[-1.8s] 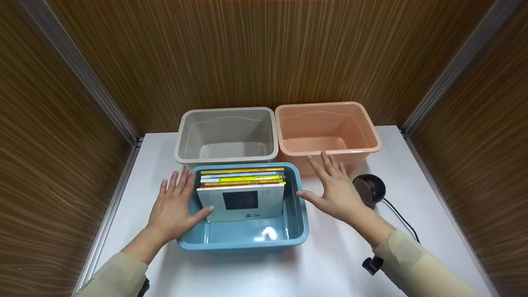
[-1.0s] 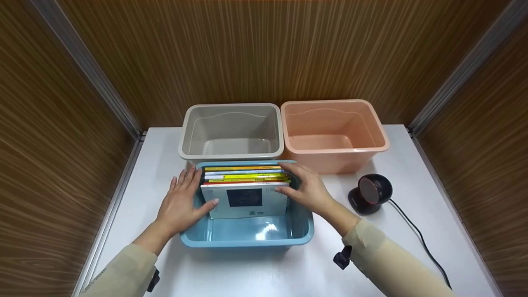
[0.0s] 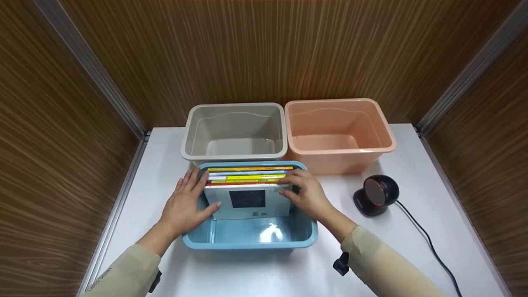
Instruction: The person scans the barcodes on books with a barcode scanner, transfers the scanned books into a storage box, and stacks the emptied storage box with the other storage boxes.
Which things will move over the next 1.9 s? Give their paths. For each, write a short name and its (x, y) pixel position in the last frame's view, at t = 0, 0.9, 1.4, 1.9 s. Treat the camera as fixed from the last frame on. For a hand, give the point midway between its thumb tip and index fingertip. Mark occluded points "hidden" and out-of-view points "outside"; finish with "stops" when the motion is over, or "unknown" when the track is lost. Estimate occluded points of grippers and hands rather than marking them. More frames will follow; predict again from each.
right hand: (282, 187) (287, 184) (289, 180) (291, 174)

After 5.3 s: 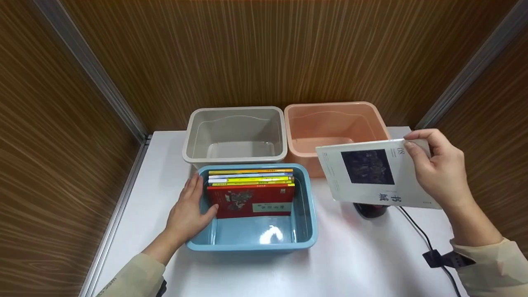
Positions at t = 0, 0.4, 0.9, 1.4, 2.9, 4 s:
white book with dark cover picture: (377, 173) (376, 182) (378, 191) (380, 196) (380, 197) (350, 146)
right hand: (410, 139) (405, 147) (400, 156) (398, 161) (399, 160) (394, 111)

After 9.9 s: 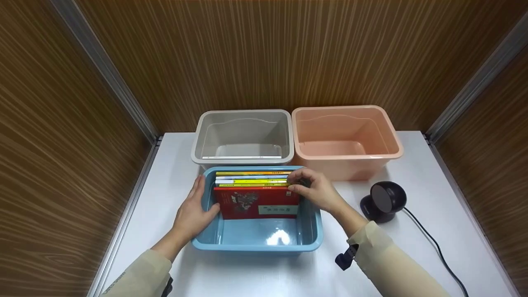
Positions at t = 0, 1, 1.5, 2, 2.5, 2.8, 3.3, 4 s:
right hand: (292, 182) (290, 187) (290, 188) (289, 190) (287, 193) (288, 194) (288, 193) (289, 180)

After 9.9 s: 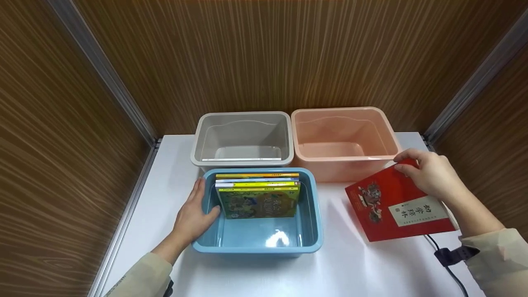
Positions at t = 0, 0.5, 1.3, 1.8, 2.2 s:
red book with pale title label: (398, 202) (407, 205) (419, 212) (400, 195) hidden
right hand: (398, 163) (404, 164) (414, 168) (404, 154) unknown

